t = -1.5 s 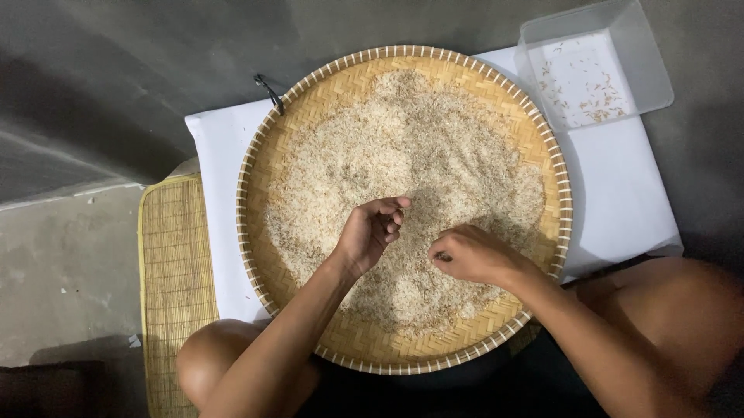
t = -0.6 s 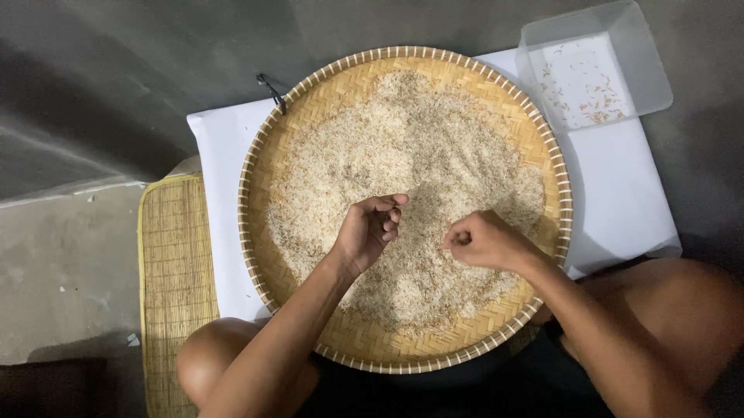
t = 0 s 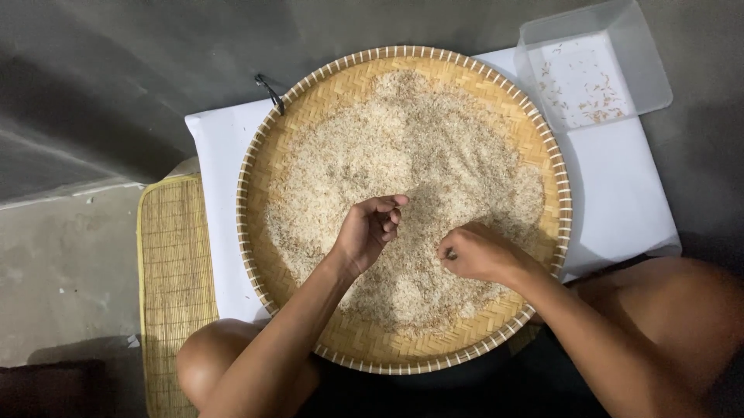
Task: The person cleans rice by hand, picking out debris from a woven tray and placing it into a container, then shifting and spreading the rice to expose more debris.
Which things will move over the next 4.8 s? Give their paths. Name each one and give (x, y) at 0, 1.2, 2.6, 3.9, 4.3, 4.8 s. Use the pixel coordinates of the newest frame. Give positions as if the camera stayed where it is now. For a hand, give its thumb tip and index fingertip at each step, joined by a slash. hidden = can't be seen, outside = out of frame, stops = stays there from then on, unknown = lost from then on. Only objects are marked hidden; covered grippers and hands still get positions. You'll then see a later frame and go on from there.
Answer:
left hand: (390, 207)/(406, 199) (330, 262)/(330, 266) (331, 215)/(336, 214) (373, 221)/(379, 216) (353, 191)/(351, 210) (359, 190)/(361, 209)
right hand: (451, 260)/(447, 265) (444, 194)/(460, 211) (446, 192)/(454, 210) (448, 200)/(452, 217) (447, 238)/(444, 237) (446, 244)/(440, 247)

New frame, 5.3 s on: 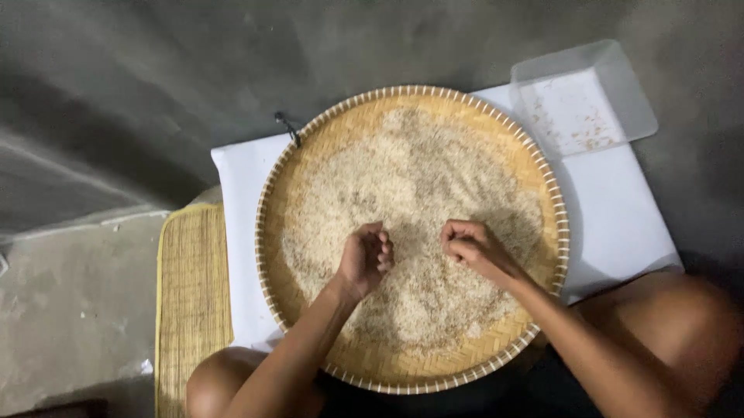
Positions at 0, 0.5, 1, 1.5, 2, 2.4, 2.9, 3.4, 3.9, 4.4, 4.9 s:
pile of rice grains: (410, 226) (410, 226) (410, 226) (410, 226) (410, 226) (406, 219) (411, 212) (414, 203) (407, 201) (405, 223) (405, 221)
left hand: (379, 224)/(382, 237) (465, 127)/(470, 145) (598, 5)/(592, 20) (566, 60)/(582, 51) (333, 145)/(323, 141) (344, 179)/(348, 169) (381, 173)/(388, 164) (399, 126)/(369, 148) (381, 88)/(363, 113) (389, 196)/(387, 200) (329, 197)/(331, 183)
right hand: (446, 246)/(449, 251) (549, 147)/(547, 154) (641, 44)/(638, 37) (602, 75)/(588, 66) (481, 169)/(483, 150) (447, 174)/(452, 160) (429, 168)/(435, 162) (406, 127)/(439, 128) (402, 101)/(444, 89) (413, 189)/(413, 190) (466, 186)/(466, 165)

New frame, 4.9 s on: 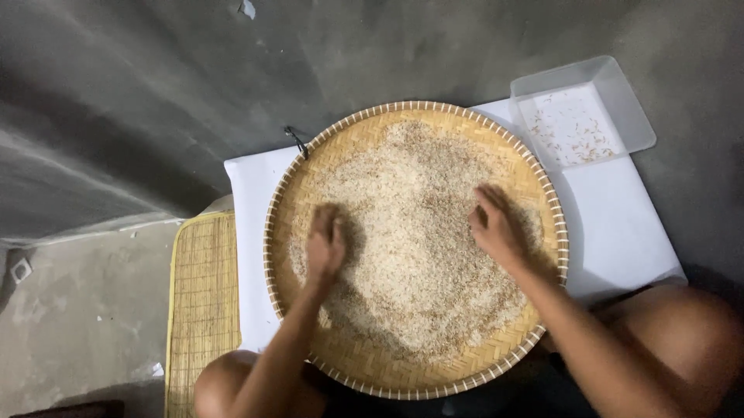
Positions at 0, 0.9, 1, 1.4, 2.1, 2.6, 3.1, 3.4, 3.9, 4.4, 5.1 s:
pile of rice grains: (412, 242) (421, 236) (419, 232) (414, 242) (415, 237) (413, 253) (407, 271) (409, 272) (413, 267) (414, 263) (415, 251)
left hand: (337, 219)/(340, 204) (393, 187)/(395, 182) (393, 177)/(393, 176) (407, 205)/(412, 209) (392, 139)/(386, 121) (397, 178)/(405, 186) (329, 232)/(322, 229) (333, 262)/(326, 246) (374, 256)/(360, 234) (412, 352)/(426, 295) (375, 261)/(381, 210)
right hand: (472, 209)/(472, 187) (457, 204)/(445, 205) (440, 194)/(432, 201) (426, 202)/(421, 200) (420, 141)/(418, 123) (419, 184)/(410, 183) (469, 226)/(474, 206) (477, 242)/(490, 224) (448, 238)/(462, 215) (455, 340)/(429, 279) (464, 249)/(443, 207)

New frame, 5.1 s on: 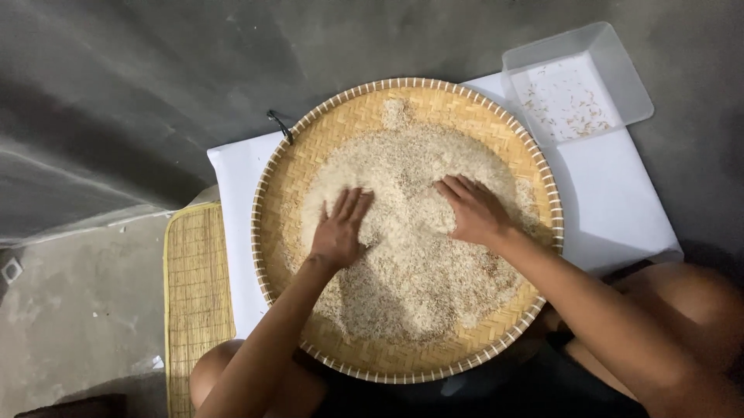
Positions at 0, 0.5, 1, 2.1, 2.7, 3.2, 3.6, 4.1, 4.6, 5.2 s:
left hand: (368, 244)/(373, 191) (421, 260)/(413, 210) (381, 224)/(379, 183) (406, 243)/(405, 243) (405, 243)/(405, 242) (401, 248)/(405, 247) (403, 257)/(404, 257) (375, 214)/(384, 221) (380, 201)/(387, 210) (387, 208)/(395, 199)
right hand: (459, 229)/(437, 186) (421, 259)/(411, 211) (438, 212)/(427, 177) (446, 251)/(448, 263) (443, 257)/(446, 265) (436, 256)/(438, 261) (445, 233)/(441, 230) (423, 219)/(418, 212) (430, 208)/(427, 204) (436, 214)/(428, 211)

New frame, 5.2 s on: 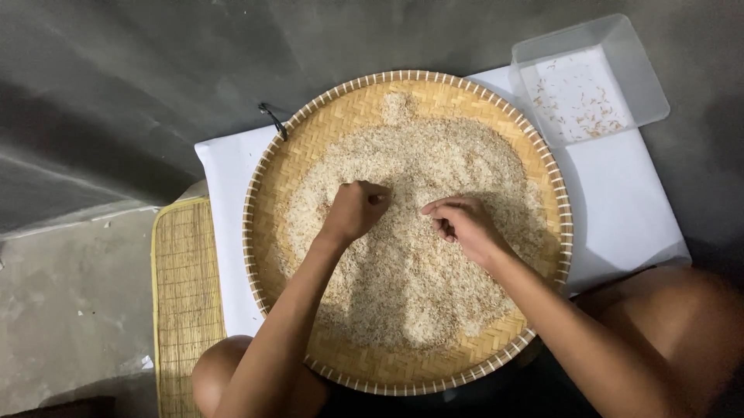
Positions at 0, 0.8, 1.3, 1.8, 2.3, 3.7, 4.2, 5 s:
left hand: (385, 205)/(392, 196) (363, 169)/(373, 173) (378, 186)/(384, 179) (366, 169)/(374, 169) (354, 160)/(365, 170) (327, 209)/(335, 211) (333, 212)/(336, 214) (316, 173)/(324, 172)
right hand: (435, 212)/(426, 209) (436, 210)/(427, 206) (437, 206)/(429, 202) (435, 198)/(428, 194) (415, 180)/(411, 178) (433, 201)/(447, 220) (433, 197)/(444, 217) (400, 190)/(398, 193)

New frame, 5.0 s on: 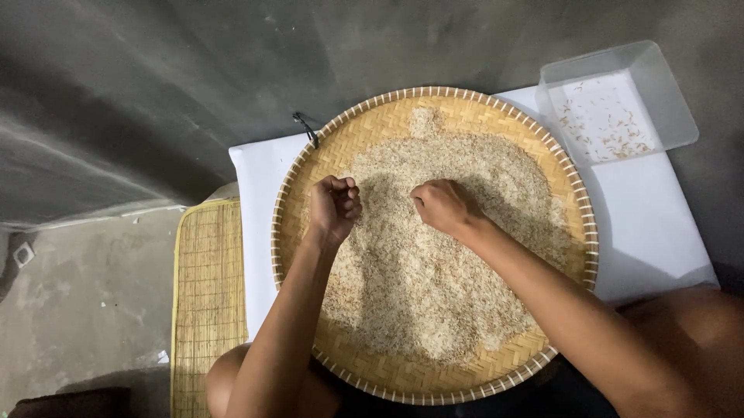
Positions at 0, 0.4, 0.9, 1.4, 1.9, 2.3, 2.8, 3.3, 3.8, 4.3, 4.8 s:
pile of rice grains: (437, 244) (437, 244) (437, 244) (437, 244) (437, 244) (437, 244) (437, 244) (437, 244) (437, 244) (445, 231) (434, 220)
left hand: (342, 181)/(349, 181) (344, 182)/(352, 178) (350, 184)/(359, 179) (349, 184)/(358, 178) (360, 187)/(370, 184) (407, 177)/(416, 185) (649, 35)/(666, 27) (662, 47)/(660, 56) (465, 121)/(467, 120) (361, 192)/(354, 182) (401, 179)/(397, 176)
right hand: (421, 202)/(418, 205) (432, 184)/(428, 186) (421, 216)/(417, 219) (415, 214)/(414, 214) (424, 197)/(427, 210) (461, 188)/(462, 206) outside (673, 71)/(661, 56) (532, 145)/(521, 137) (497, 170)/(508, 152) (453, 176)/(463, 170)

